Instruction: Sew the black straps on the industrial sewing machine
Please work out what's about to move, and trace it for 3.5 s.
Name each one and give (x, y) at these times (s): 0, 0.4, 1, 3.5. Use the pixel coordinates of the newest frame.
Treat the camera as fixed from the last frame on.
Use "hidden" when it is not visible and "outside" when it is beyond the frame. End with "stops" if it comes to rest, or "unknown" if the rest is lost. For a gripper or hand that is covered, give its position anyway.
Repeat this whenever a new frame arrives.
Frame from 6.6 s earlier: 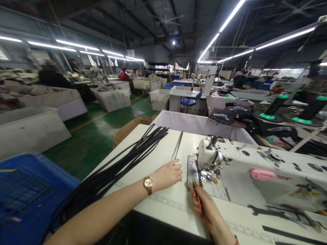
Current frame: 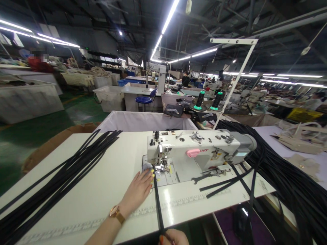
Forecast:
black strap: (158, 204) (156, 193) (152, 180) hidden

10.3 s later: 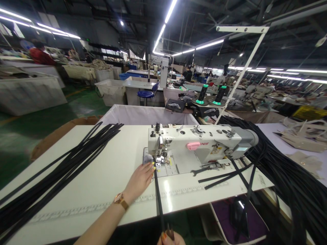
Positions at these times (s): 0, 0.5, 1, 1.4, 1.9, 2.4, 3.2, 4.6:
black strap: (158, 194) (154, 193) (155, 181) (155, 172) hidden hidden hidden hidden
black strap: (219, 177) (219, 177) (232, 177) (208, 185) (180, 197) (145, 212) (159, 197) (158, 195)
small thread snips: hidden (181, 228) hidden hidden hidden (162, 231) (160, 174) (160, 173)

